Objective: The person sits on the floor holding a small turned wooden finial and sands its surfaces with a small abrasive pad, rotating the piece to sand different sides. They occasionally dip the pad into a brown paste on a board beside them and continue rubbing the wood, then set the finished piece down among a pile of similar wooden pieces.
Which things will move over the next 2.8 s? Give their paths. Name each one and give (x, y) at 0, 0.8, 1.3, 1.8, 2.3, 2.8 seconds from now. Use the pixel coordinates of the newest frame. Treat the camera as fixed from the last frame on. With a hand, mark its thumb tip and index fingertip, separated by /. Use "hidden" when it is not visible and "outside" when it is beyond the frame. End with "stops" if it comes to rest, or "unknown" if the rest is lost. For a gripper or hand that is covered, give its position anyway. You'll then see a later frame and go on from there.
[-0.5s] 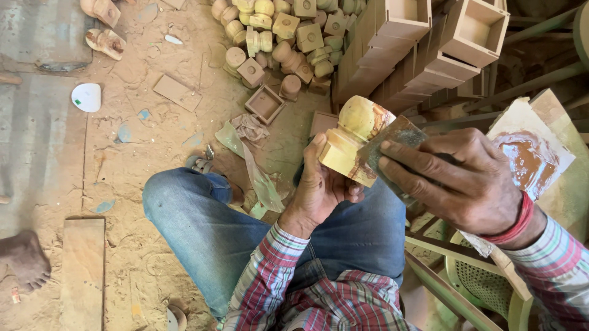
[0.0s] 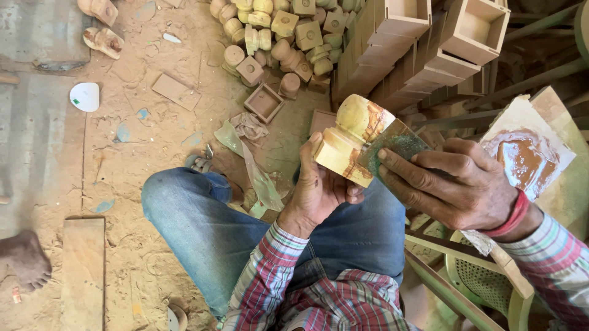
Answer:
turned wooden finial: (353, 139) (353, 153) (352, 154) (345, 152) stops
thin dark rectangular pad: (394, 153) (421, 180) (403, 192) (414, 204) (402, 192) (393, 192)
left hand: (311, 133)/(361, 152) (314, 157)/(343, 138) (313, 165)/(341, 141) (313, 170)/(341, 137) stops
right hand: (406, 187)/(383, 171) (436, 191)/(427, 170) (422, 198)/(407, 180) (449, 205)/(413, 188) (439, 208)/(406, 177) (425, 200)/(393, 183)

